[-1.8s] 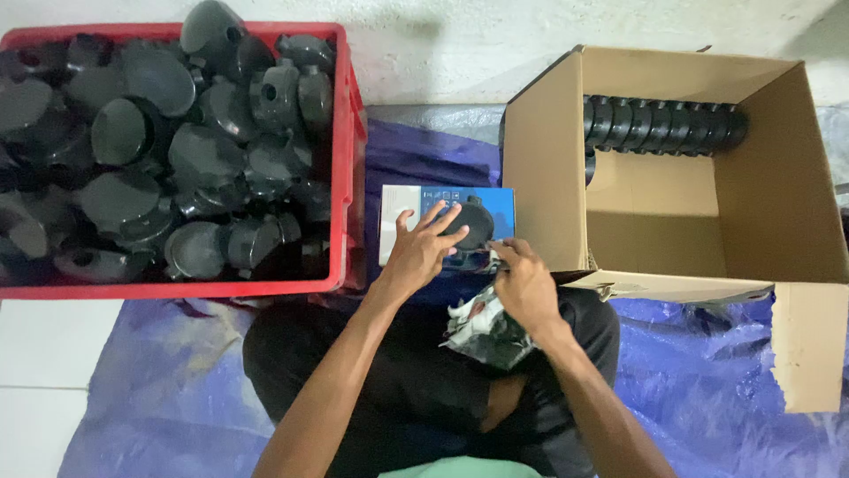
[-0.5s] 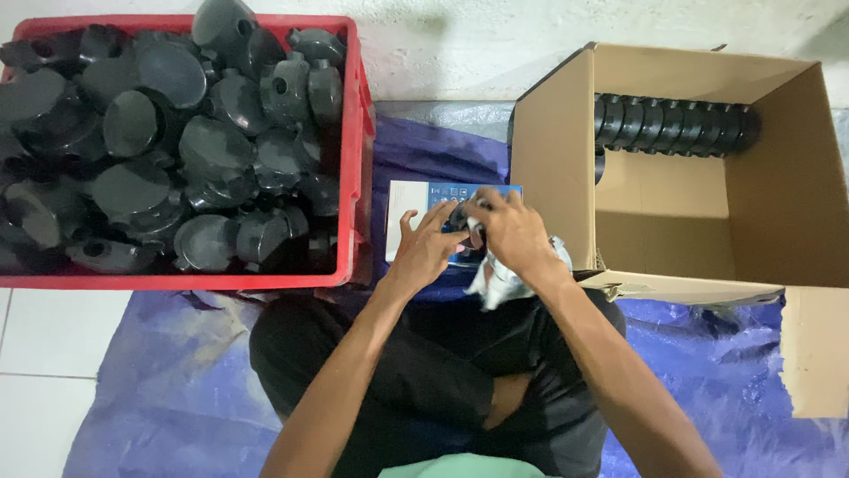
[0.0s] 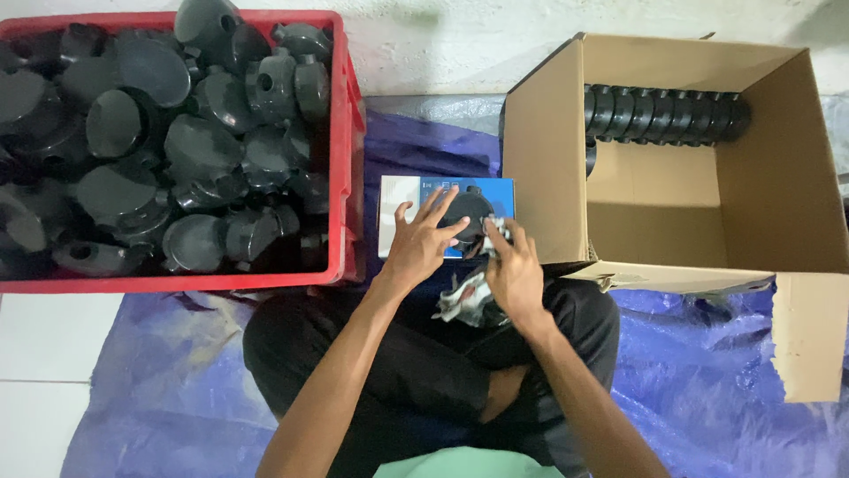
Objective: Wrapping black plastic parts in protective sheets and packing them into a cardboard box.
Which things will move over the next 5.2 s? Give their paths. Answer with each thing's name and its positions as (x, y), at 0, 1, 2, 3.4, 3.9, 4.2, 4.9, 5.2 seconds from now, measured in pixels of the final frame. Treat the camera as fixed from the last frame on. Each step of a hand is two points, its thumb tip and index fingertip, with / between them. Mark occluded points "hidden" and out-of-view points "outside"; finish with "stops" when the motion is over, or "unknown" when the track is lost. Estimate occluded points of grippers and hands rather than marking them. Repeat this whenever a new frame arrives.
gray and white patchwork rag: (472, 292) (510, 266) (491, 317) (471, 327) (464, 325) (472, 312) (463, 303) (462, 309)
right hand: (501, 262)/(487, 224) (522, 204)/(496, 188) (498, 263)/(490, 242) (490, 290)/(479, 256) (482, 291)/(471, 258) (492, 279)/(487, 242) (486, 276)/(480, 241) (484, 280)/(475, 246)

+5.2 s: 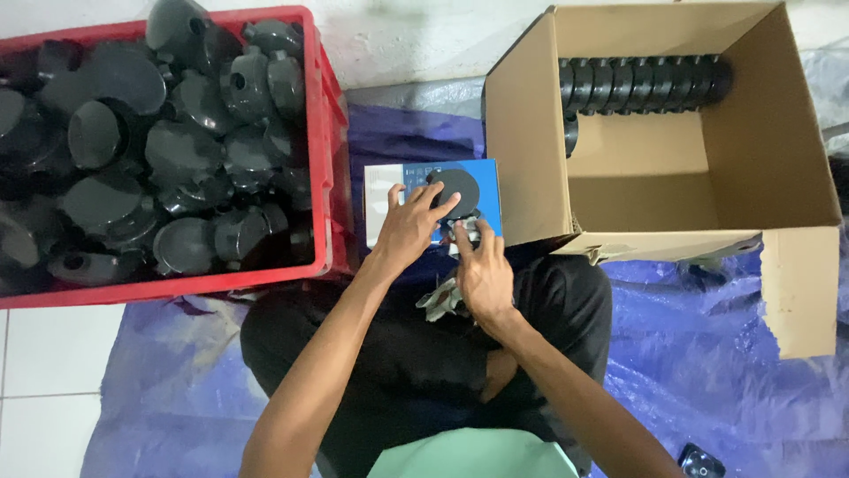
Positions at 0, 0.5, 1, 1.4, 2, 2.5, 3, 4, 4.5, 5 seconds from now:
gray and white patchwork rag: (448, 289) (470, 286) (459, 293) (454, 294) (463, 295) (449, 296) (479, 276) (442, 287) (467, 319) (445, 332)
left hand: (435, 224)/(456, 199) (429, 215)/(458, 200) (441, 228)/(459, 201) (440, 226)/(459, 202) (429, 220)/(458, 202) (430, 222)/(458, 202) (440, 223)/(457, 205) (447, 223)/(461, 203) (459, 220)/(460, 200) (468, 228)/(471, 169)
right hand: (468, 260)/(457, 227) (495, 254)/(481, 223) (473, 255)/(459, 224) (469, 255)/(451, 226) (481, 255)/(466, 231) (473, 255)/(474, 220) (496, 220)/(492, 199) (479, 242)/(485, 211) (513, 299)/(508, 253) (476, 311)/(500, 269)

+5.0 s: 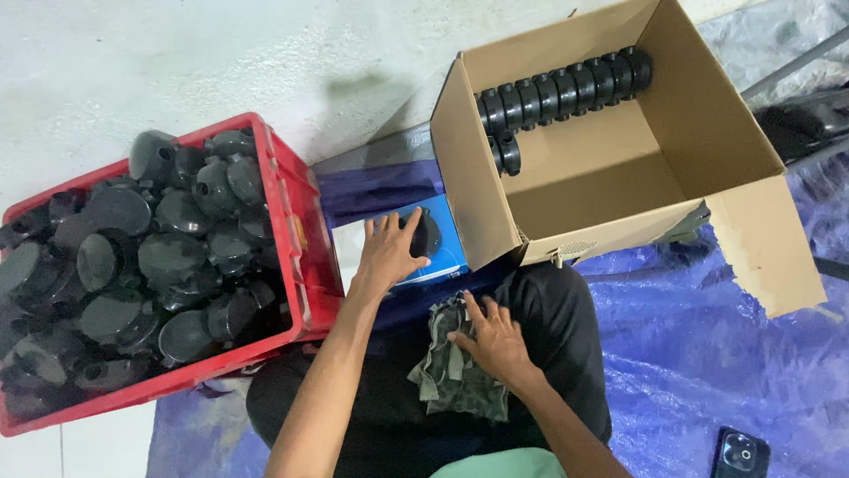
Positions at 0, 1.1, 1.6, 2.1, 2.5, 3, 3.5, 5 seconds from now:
round black plastic junction box: (419, 235) (560, 225) (586, 183) (592, 154) (568, 114) (533, 142) (528, 143) (532, 131)
gray and white patchwork rag: (458, 364) (436, 376) stops
left hand: (427, 263)/(417, 210) (527, 235)/(552, 210) (562, 197)/(563, 156) (596, 166)/(582, 119) (574, 122)/(559, 93) (533, 143)/(526, 119) (512, 148)/(506, 127) (513, 143)/(509, 135)
right hand: (451, 338)/(467, 293) (565, 258)/(574, 198) (608, 195)/(594, 176) (606, 154)/(585, 154) (556, 139)/(568, 124) (518, 157)/(533, 153) (523, 155)/(533, 140) (530, 137)/(537, 119)

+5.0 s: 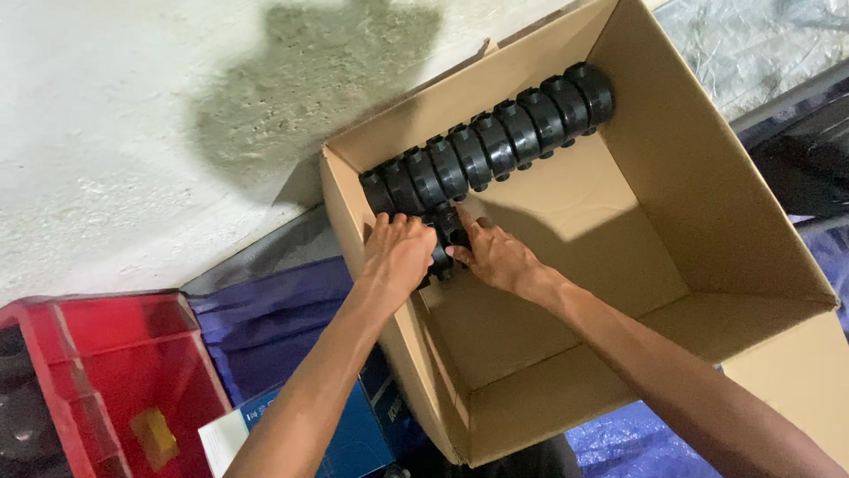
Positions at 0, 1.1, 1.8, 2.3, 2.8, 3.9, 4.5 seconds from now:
left hand: (429, 258)/(422, 244) (414, 242)/(412, 249) (415, 238)/(410, 248) (415, 241)/(412, 247) (412, 232)/(423, 211) (415, 245)/(410, 251) (408, 240)/(407, 250)
right hand: (451, 248)/(459, 209) (465, 261)/(455, 214) (466, 257)/(454, 221) (448, 257)/(452, 207) (450, 262)/(453, 212) (438, 226)/(459, 221) (451, 242)/(461, 219)

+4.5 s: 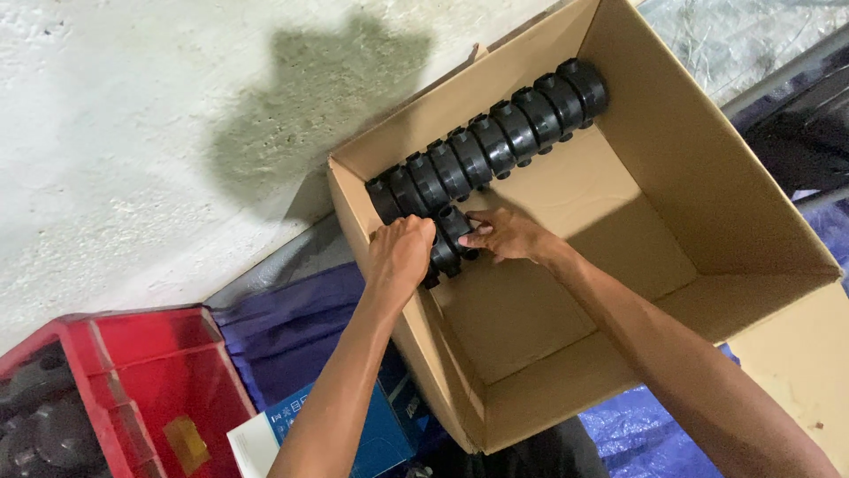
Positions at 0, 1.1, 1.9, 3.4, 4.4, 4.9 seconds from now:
round black plastic junction box: (459, 232) (472, 247) (464, 235) (452, 237) stops
left hand: (415, 240)/(415, 250) (431, 248)/(418, 252) (416, 242)/(412, 255) (416, 244)/(416, 252) (424, 256)/(415, 251) (403, 237)/(409, 242)
right hand: (457, 241)/(465, 219) (456, 257)/(455, 216) (478, 246)/(454, 224) (449, 228)/(463, 221) (451, 265)/(467, 212) (457, 274)/(466, 211)

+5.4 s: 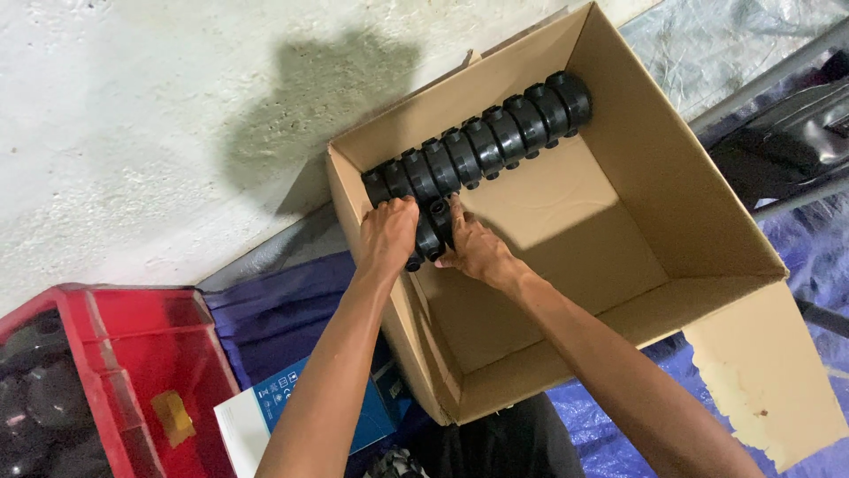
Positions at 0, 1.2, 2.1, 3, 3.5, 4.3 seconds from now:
round black plastic junction box: (442, 220) (420, 310) stops
left hand: (401, 221)/(403, 212) outside outside outside outside/(259, 461) outside/(255, 471)
right hand: (438, 264)/(457, 197) outside/(259, 474) outside outside outside/(327, 438) outside/(321, 447)

